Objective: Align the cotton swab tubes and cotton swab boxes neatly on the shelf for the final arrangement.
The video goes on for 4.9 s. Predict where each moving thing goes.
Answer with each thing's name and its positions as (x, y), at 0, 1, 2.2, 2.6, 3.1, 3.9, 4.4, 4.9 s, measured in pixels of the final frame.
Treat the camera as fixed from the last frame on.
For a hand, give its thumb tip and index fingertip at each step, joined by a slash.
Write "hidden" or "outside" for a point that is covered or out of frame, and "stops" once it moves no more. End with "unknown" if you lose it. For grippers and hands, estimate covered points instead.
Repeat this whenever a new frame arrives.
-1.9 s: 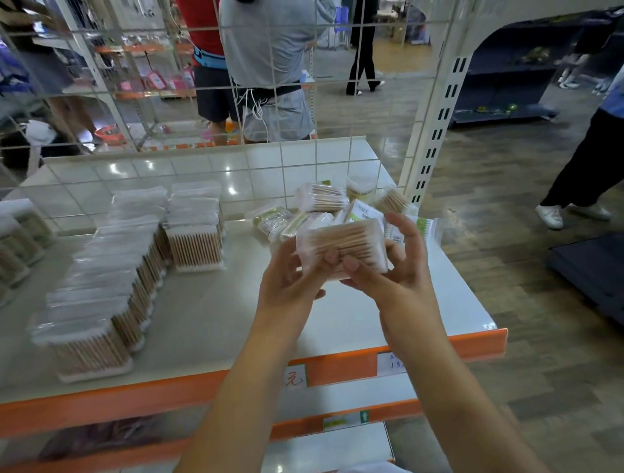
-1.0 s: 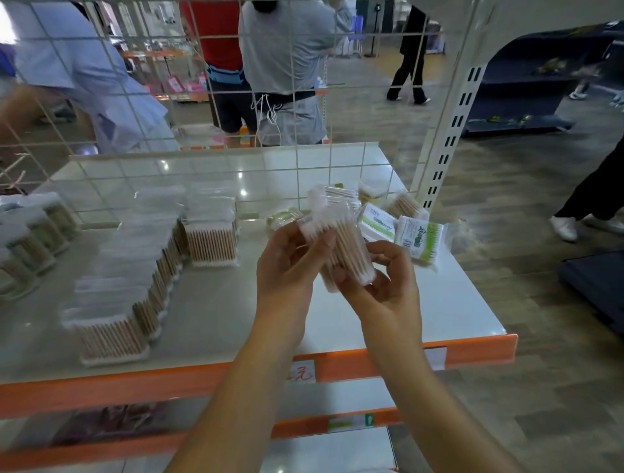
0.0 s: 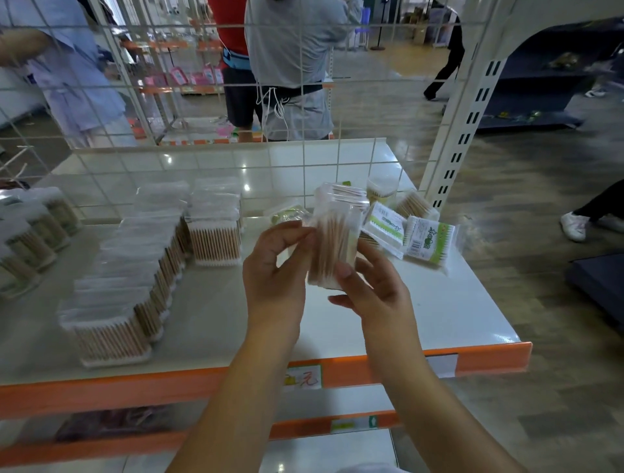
heart-shaped cotton swab tube: (336, 237) (276, 250) outside outside outside outside stops
left hand: (320, 231)/(322, 225) (298, 291)/(268, 221) outside outside outside outside (81, 264)/(100, 244) (255, 254)/(258, 238)
right hand: (340, 268)/(343, 234) (290, 295)/(295, 224) outside outside outside outside (117, 262)/(119, 222) (302, 242)/(287, 208)

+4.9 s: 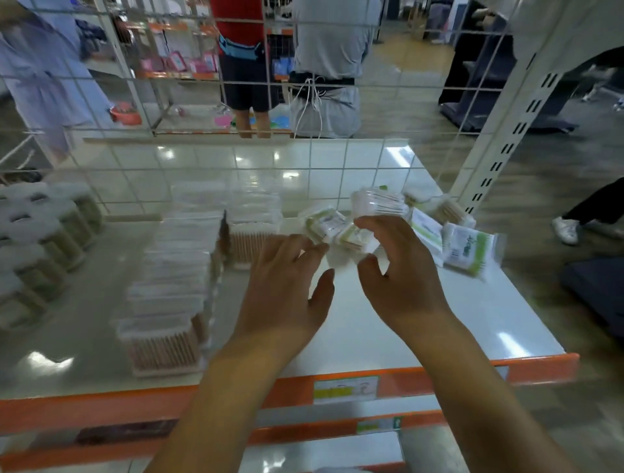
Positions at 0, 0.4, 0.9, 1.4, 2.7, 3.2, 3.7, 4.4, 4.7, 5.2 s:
flat cotton swab pack with green label: (355, 237) (355, 237) (360, 234) (354, 235) (391, 254) (412, 287) (396, 263) (322, 250) (259, 246) (246, 254)
left hand: (326, 267)/(320, 248) (379, 262)/(370, 251) (352, 240)/(350, 225) (354, 253)/(351, 228) (397, 273)/(373, 250) (416, 279)/(402, 250) (391, 268)/(375, 251) (262, 239)/(262, 231) (213, 239)/(205, 227) (174, 269)/(176, 262)
right hand: (370, 255)/(352, 218) (417, 256)/(402, 226) (384, 257)/(371, 224) (369, 253)/(365, 234) (423, 278)/(412, 243) (433, 271)/(427, 235) (415, 270)/(405, 261) (329, 249)/(346, 226) (266, 245)/(278, 222) (256, 249)/(269, 232)

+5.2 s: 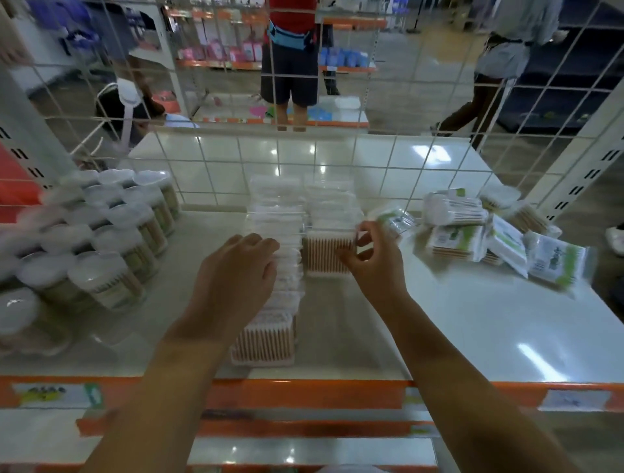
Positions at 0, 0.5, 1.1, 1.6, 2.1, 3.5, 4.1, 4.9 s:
heart-shaped cotton swab tube: (455, 210) (455, 210) (455, 210) (455, 210) (455, 210) (449, 209) (464, 212) (546, 281)
left hand: (267, 263)/(269, 257) (269, 266)/(269, 261) (269, 268)/(271, 257) (353, 254)/(351, 247) (451, 264)/(441, 252) (452, 267)/(437, 259) (461, 272)/(457, 268) (582, 317)/(516, 245)
right hand: (338, 247)/(351, 231) (346, 241)/(361, 223) (324, 255)/(344, 241) (369, 245)/(386, 219) (453, 251)/(449, 229) (444, 225)/(455, 194) (460, 231)/(470, 209) (616, 293)/(547, 256)

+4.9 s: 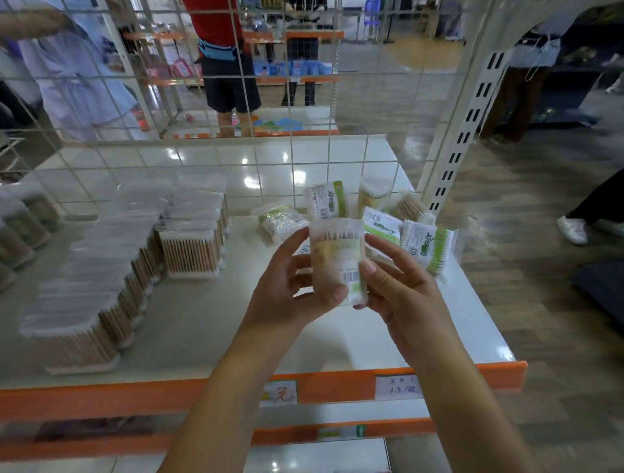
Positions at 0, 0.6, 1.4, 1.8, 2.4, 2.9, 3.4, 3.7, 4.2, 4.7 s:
heart-shaped cotton swab tube: (338, 261) (288, 265) outside outside outside outside outside outside outside outside
left hand: (349, 295)/(321, 228) (305, 313)/(278, 225) (52, 296)/(3, 209) outside outside outside outside outside outside outside
right hand: (368, 267)/(356, 237) (320, 272)/(317, 238) (92, 272)/(58, 238) outside outside outside outside outside outside outside

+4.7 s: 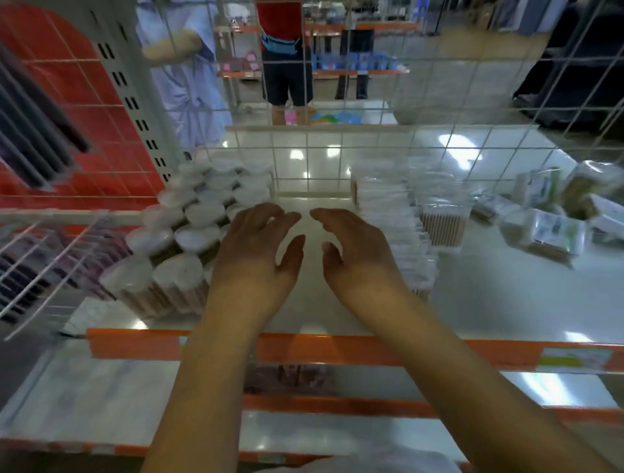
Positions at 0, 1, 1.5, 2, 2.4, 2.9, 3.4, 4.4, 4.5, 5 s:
flat cotton swab pack with green label: (556, 233) (556, 233) (556, 233) (560, 235) (574, 223) (582, 236) (579, 239) (600, 238) (583, 237) (460, 227)
left hand: (297, 236)/(290, 221) (560, 235)/(558, 218) (561, 234)/(573, 204) (548, 236)/(550, 208) (568, 221)/(559, 213) (596, 247)/(567, 220) (588, 260)/(559, 221) (531, 259)/(531, 240) (511, 247)/(497, 240) (440, 286)/(412, 262)
right hand: (325, 240)/(307, 204) (603, 235)/(577, 206) (623, 247)/(580, 233) (613, 251)/(585, 242) (609, 243)/(589, 229) (594, 239)/(591, 227) (591, 242)/(596, 228) (607, 249)/(601, 234) (591, 250)/(587, 225) (465, 237)/(481, 202)

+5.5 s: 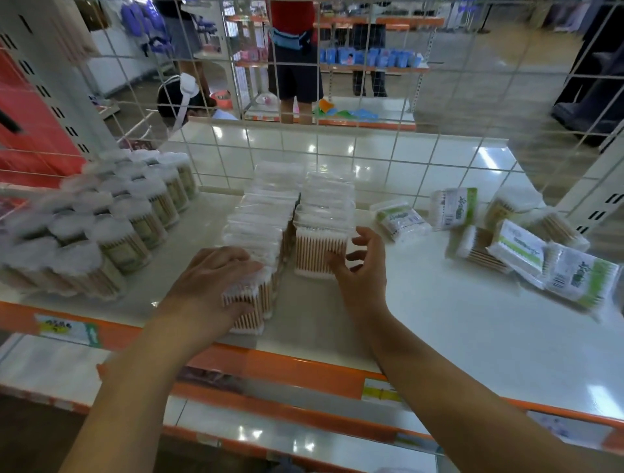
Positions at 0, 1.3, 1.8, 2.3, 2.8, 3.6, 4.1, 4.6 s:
heart-shaped cotton swab tube: (513, 206) (513, 206) (513, 206) (511, 208) (536, 194) (429, 219) (247, 181) (181, 169)
left hand: (248, 302)/(259, 260) (484, 281)/(480, 257) (487, 247)/(491, 233) (479, 237)/(480, 226) (474, 236)/(475, 224) (375, 208)/(370, 193) (198, 188)/(203, 177) (143, 172)/(150, 161)
right hand: (328, 254)/(353, 228) (515, 278)/(521, 248) (533, 222)/(544, 202) (502, 211)/(531, 185) (519, 198)/(557, 162) (413, 218)/(445, 174) (227, 184)/(265, 135) (163, 171)/(191, 137)

